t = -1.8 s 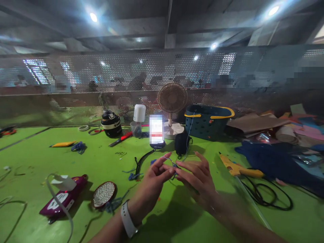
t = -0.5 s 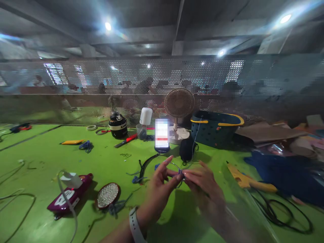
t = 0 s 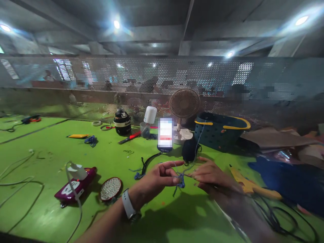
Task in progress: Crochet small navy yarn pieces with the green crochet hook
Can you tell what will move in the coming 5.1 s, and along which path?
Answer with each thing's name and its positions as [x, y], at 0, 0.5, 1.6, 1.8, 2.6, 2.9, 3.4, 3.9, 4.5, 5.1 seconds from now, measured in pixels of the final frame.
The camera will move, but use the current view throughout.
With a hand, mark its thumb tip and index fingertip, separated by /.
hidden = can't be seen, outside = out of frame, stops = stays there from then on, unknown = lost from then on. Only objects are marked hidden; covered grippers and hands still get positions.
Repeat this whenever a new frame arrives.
green crochet hook: [195, 178] [210, 173] [211, 180] [211, 180] [210, 194] [205, 178] [207, 175] [211, 175] [212, 175] [214, 175]
small navy crocheted yarn piece: [181, 182] [181, 185] [191, 174] [192, 174] [192, 177] [193, 179] [189, 179] [190, 181] [187, 182] [186, 182]
left hand: [181, 181]/[183, 163] [183, 184]/[185, 162] [185, 176]/[175, 153] [185, 175]/[175, 152] [189, 182]/[178, 153] [188, 181]/[181, 156] [184, 179]/[181, 156] [184, 181]/[181, 153] [182, 180]/[181, 155] [181, 180]/[184, 159]
right hand: [199, 184]/[196, 182] [204, 172]/[202, 172] [198, 175]/[194, 170] [198, 174]/[194, 170] [197, 180]/[192, 176] [204, 182]/[200, 177] [205, 174]/[202, 172] [206, 171]/[202, 171] [207, 172]/[203, 174] [205, 172]/[202, 175]

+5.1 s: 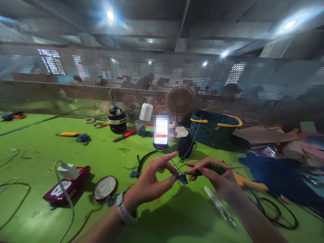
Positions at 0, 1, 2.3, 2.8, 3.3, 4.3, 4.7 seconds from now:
green crochet hook: [209, 171] hidden [204, 181] [202, 177] [199, 182] [210, 173] [203, 177]
small navy crocheted yarn piece: [182, 178] [179, 168] [179, 177] [180, 176] [181, 173] [178, 176] [183, 173]
left hand: [177, 177]/[180, 156] [178, 172]/[168, 147] [180, 179]/[181, 158] [183, 180]/[179, 155] [183, 173]/[175, 151] [177, 173]/[179, 156] [181, 175]/[167, 146]
right hand: [200, 168]/[197, 171] [183, 183]/[174, 177] [185, 179]/[182, 176] [187, 174]/[184, 173] [186, 175]/[183, 173] [202, 171]/[200, 170] [189, 171]/[186, 169]

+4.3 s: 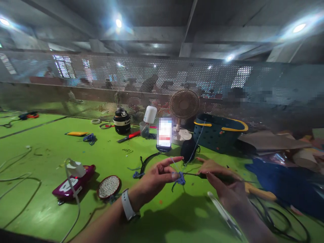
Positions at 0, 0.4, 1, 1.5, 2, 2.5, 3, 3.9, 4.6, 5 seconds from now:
green crochet hook: [214, 177] [206, 181] [198, 179] [200, 173] [204, 179] [196, 177] [190, 169] [200, 178] [199, 184] [204, 180]
left hand: [180, 175]/[182, 158] [184, 177]/[171, 149] [179, 179]/[180, 156] [185, 184]/[180, 154] [183, 173]/[178, 153] [179, 173]/[181, 158] [174, 167]/[175, 155] [181, 173]/[182, 159] [188, 185]/[177, 150] [184, 184]/[176, 151]
right hand: [205, 174]/[203, 173] [191, 174]/[189, 172] [200, 185]/[194, 181] [200, 168]/[196, 170] [190, 176]/[187, 175] [183, 181]/[183, 178] [186, 181]/[184, 187] [189, 178]/[187, 172] [187, 183]/[184, 177] [189, 180]/[186, 173]

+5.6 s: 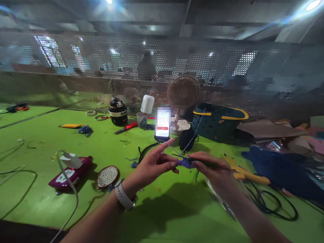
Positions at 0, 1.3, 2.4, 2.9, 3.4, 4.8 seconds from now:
green crochet hook: [204, 162] [194, 162] [197, 166] [196, 166] [199, 169] [203, 173]
small navy crocheted yarn piece: [186, 163] [181, 170] [183, 173] [183, 174] [184, 176] [185, 176]
left hand: [177, 166]/[173, 139] [174, 159]/[178, 147] [176, 162]/[179, 148] [177, 162]/[179, 148] [178, 164]/[181, 149] [183, 167]/[183, 147]
right hand: [191, 164]/[190, 158] [189, 173]/[185, 169] [189, 175]/[188, 173] [190, 174]/[186, 172] [188, 175]/[186, 175] [186, 172]/[187, 165]

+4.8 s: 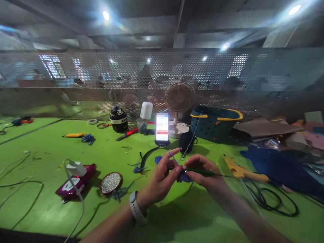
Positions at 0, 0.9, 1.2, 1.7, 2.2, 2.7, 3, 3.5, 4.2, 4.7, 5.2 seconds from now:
green crochet hook: [200, 172] [201, 170] [203, 168] [205, 171] [203, 172] [199, 175] [205, 172] [208, 166] [210, 167] hidden hidden
small navy crocheted yarn piece: [184, 176] [183, 168] [185, 165] [185, 165] [185, 167] [183, 162] [185, 165] [183, 167] [181, 168] [174, 160] [177, 164]
left hand: [182, 167]/[181, 149] [186, 173]/[174, 144] [181, 167]/[174, 144] [181, 164]/[174, 145] [182, 166]/[174, 146] [184, 169]/[175, 147] [180, 166]/[176, 147] [178, 164]/[175, 147] [178, 164]/[175, 147] [177, 159]/[169, 144] [175, 164]/[172, 146]
right hand: [185, 173]/[186, 166] [188, 168]/[187, 164] [191, 166]/[191, 162] [191, 167]/[191, 163] [189, 167]/[188, 164] [187, 168]/[186, 164] [192, 169]/[190, 164] [201, 162]/[194, 159] [199, 161]/[190, 165] [182, 174]/[173, 167] [184, 175]/[177, 167]

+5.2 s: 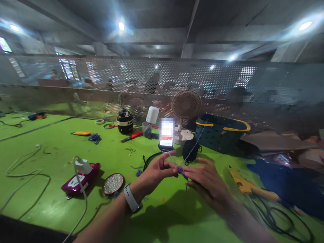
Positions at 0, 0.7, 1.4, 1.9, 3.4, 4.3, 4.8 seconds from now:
green crochet hook: hidden [209, 171] [208, 180] hidden [205, 175] [200, 177] [208, 171]
small navy crocheted yarn piece: [181, 171] [182, 172] [185, 177] [183, 170] [186, 175] [180, 177] [183, 180]
left hand: [179, 171]/[177, 152] [179, 169]/[177, 150] [184, 171]/[179, 153] [184, 170]/[167, 147] [184, 171]/[166, 144] [176, 172]/[173, 152] [180, 176]/[174, 150]
right hand: [189, 183]/[182, 174] [202, 166]/[198, 166] [191, 176]/[187, 174] [188, 177]/[184, 172] [196, 171]/[191, 169] [204, 185]/[196, 177] [205, 168]/[198, 167]

